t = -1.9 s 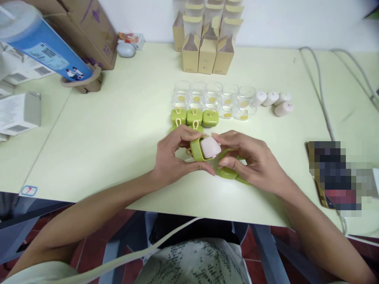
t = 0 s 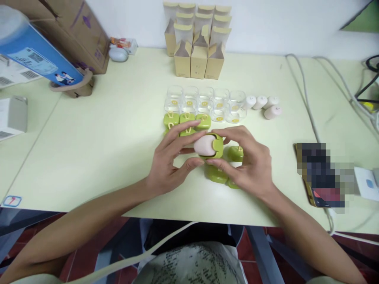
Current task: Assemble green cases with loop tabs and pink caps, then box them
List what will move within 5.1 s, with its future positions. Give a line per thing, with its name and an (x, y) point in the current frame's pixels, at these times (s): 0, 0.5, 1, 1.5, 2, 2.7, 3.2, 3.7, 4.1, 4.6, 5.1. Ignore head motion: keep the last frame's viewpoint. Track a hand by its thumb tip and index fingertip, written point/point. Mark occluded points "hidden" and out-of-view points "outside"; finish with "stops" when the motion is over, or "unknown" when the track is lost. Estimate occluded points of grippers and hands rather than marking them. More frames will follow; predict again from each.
green cover with loop tab: (216, 147) (214, 133) (202, 138) (203, 137) (206, 134) stops
pink earbud case: (204, 146) (211, 139) hidden hidden hidden hidden hidden hidden hidden hidden hidden
green cover with loop tab: (213, 157) (213, 157) (213, 157) (213, 157) (216, 158) (199, 124) (195, 135) (197, 152) (196, 156) (191, 154) (208, 147)
pink earbud case: (273, 113) (273, 113) (273, 113) (273, 113) (274, 112) (249, 119) (222, 138) (215, 152) (214, 156) (206, 148) (199, 146)
left hand: (203, 161)/(209, 139) (182, 137)/(182, 133) (191, 143)/(190, 140) (191, 143)/(191, 140) (204, 159)/(222, 160) (201, 138)/(199, 109) (196, 149)/(197, 119) (205, 168)/(207, 137) (205, 170)/(205, 142) (207, 167)/(192, 142) (206, 159)/(214, 138)
right hand: (207, 158)/(210, 132) (217, 143)/(211, 128) (207, 143)/(202, 138) (208, 143)/(199, 133) (277, 113)/(280, 99) (236, 128)/(244, 107) (214, 155)/(225, 130) (212, 163)/(218, 144) (212, 175)/(218, 148) (207, 166)/(211, 138) (206, 159)/(200, 138)

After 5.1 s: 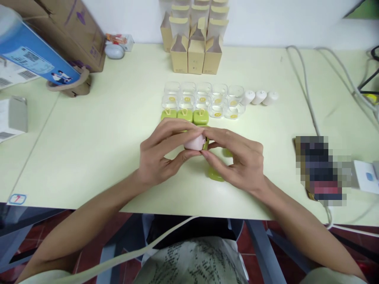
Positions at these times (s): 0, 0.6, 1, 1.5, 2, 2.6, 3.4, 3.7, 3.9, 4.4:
green cover with loop tab: (204, 144) (209, 148) (205, 149) (193, 149) (206, 139) (205, 141) (200, 145) (235, 128) (247, 107) (218, 120)
pink earbud case: (194, 142) (199, 147) (196, 149) (201, 147) (195, 135) (193, 142) (190, 147) (228, 118) (236, 108) hidden
left hand: (202, 156)/(209, 134) (204, 159)/(210, 141) (202, 153)/(207, 141) (208, 156)/(207, 139) (198, 150)/(199, 124) (198, 150)/(198, 137) (199, 157)/(193, 120) (160, 108)/(160, 108) (151, 100)/(151, 105) (165, 116)/(162, 115)
right hand: (203, 155)/(195, 134) (214, 149)/(203, 133) (210, 149)/(199, 138) (213, 150)/(201, 137) (200, 153)/(199, 124) (204, 155)/(199, 129) (200, 159)/(198, 129) (233, 131)/(235, 96) (239, 118)/(240, 96) (221, 127)/(212, 117)

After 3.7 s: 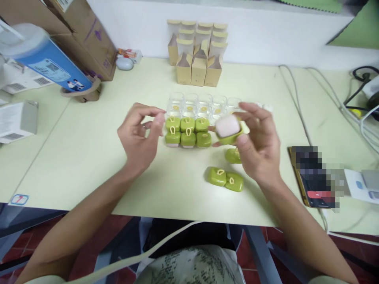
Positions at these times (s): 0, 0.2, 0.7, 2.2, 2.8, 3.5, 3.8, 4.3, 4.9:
green cover with loop tab: (234, 135) (244, 117) (218, 127) stops
pink earbud case: (227, 126) (234, 117) hidden hidden hidden hidden hidden hidden hidden
green cover with loop tab: (217, 176) (217, 176) (217, 176) (217, 176) (204, 166) (190, 147) (189, 150) (187, 151) (204, 150)
white earbud case: (263, 110) (263, 110) (263, 110) (264, 108) (257, 111) (199, 146) (199, 148) (194, 144) (194, 148)
left hand: (167, 116)/(167, 116) (158, 108)/(157, 112) (169, 122)/(167, 121) (193, 159)/(198, 154) (205, 177)/(216, 164) (200, 168)/(197, 133) (201, 172)/(199, 137) (203, 170)/(188, 142) (201, 158)/(204, 143)
right hand: (232, 138)/(233, 107) (237, 126)/(238, 107) (220, 133)/(213, 125) (257, 119)/(265, 95) (251, 114)/(256, 100) (204, 156)/(202, 137) (204, 155)/(202, 138) (198, 166)/(192, 137) (207, 157)/(196, 142)

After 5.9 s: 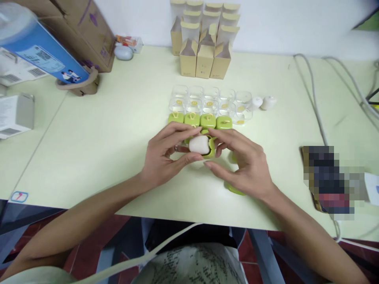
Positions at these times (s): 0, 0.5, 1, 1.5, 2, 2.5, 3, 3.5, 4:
green cover with loop tab: (210, 147) (260, 116) (244, 128) (240, 126) (238, 135) (240, 129) (239, 129) (240, 125) (239, 132)
white earbud case: (199, 144) (250, 118) hidden hidden hidden hidden hidden hidden hidden
left hand: (203, 159)/(207, 133) (190, 147)/(201, 149) (165, 120)/(166, 114) (167, 120)/(167, 115) (187, 141)/(190, 139) (171, 121)/(170, 120) (170, 121)/(167, 118) (169, 122)/(168, 117) (184, 134)/(183, 129)
right hand: (205, 159)/(202, 135) (253, 128)/(262, 99) (242, 135)/(236, 124) (238, 135)/(235, 116) (249, 132)/(247, 126) (241, 139)/(235, 133) (247, 125)/(241, 126) (243, 127)/(240, 117) (248, 131)/(249, 125)

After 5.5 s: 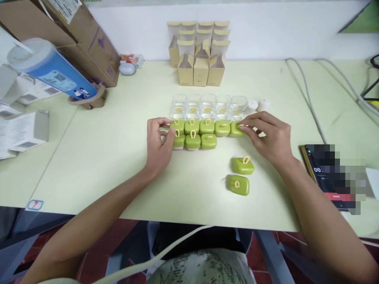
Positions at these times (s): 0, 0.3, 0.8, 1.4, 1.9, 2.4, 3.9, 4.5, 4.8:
green cover with loop tab: (239, 185) (239, 185) (239, 185) (233, 185) (223, 179) (200, 145) (198, 153) (209, 154) (211, 155)
white earbud case: (264, 106) (264, 106) (264, 106) (270, 108) (253, 114) (217, 146) (208, 151) (199, 153) (203, 156)
left hand: (175, 128)/(171, 124) (174, 129)/(171, 124) (177, 132)/(172, 124) (225, 202)/(239, 200) (217, 187)/(229, 173) (201, 160)/(200, 131) (206, 165)/(211, 137) (211, 172)/(206, 145) (211, 166)/(211, 146)
right hand: (241, 127)/(238, 126) (243, 124)/(236, 127) (261, 118)/(254, 108) (265, 107)/(266, 98) (244, 126)/(264, 102) (219, 158)/(224, 135) (213, 159)/(213, 140) (211, 158)/(201, 148) (214, 155)/(203, 149)

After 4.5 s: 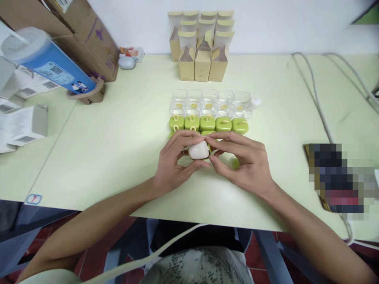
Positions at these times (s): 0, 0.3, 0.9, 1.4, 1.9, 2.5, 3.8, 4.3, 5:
green cover with loop tab: (208, 151) (211, 152) (212, 153) (209, 147) (244, 121) (226, 141) stops
white earbud case: (198, 150) (202, 153) (202, 153) (197, 147) (231, 118) hidden hidden hidden hidden
green cover with loop tab: (236, 163) (236, 163) (236, 163) (236, 163) (236, 163) (236, 163) (236, 163) (236, 163) (243, 168)
white earbud case: (256, 102) (256, 102) (256, 102) (256, 102) (256, 102) (256, 102) (256, 102) (256, 102) (289, 100)
left hand: (211, 170)/(206, 142) (211, 164)/(211, 143) (213, 170)/(211, 146) (206, 163)/(207, 135) (209, 169)/(226, 162) (168, 128)/(165, 120) (173, 127)/(168, 122) (170, 124)/(166, 121) (248, 180)/(249, 175)
right hand: (210, 156)/(201, 144) (214, 153)/(202, 145) (215, 154)/(203, 148) (208, 158)/(201, 139) (230, 137)/(238, 108) (232, 146)/(226, 141) (243, 132)/(233, 123) (268, 114)/(264, 96) (272, 100)/(273, 85)

